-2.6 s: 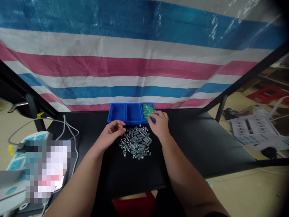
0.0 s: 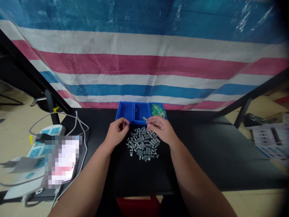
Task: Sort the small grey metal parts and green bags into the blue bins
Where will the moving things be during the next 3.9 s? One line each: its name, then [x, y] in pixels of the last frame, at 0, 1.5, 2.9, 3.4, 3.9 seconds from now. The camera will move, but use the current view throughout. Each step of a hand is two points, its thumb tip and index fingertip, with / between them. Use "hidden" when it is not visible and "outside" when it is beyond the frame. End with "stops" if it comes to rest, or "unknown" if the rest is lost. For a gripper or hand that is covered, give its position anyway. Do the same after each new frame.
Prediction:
small grey metal part: [145, 119] [137, 112] stops
small grey metal part: hidden [144, 126] [139, 109] stops
small grey metal part: hidden hidden [144, 128] [142, 110] [142, 110]
right hand: [148, 128]/[147, 124] [145, 131]/[146, 128] [144, 130]/[146, 129] [141, 138]/[138, 137] [143, 135]/[144, 135]

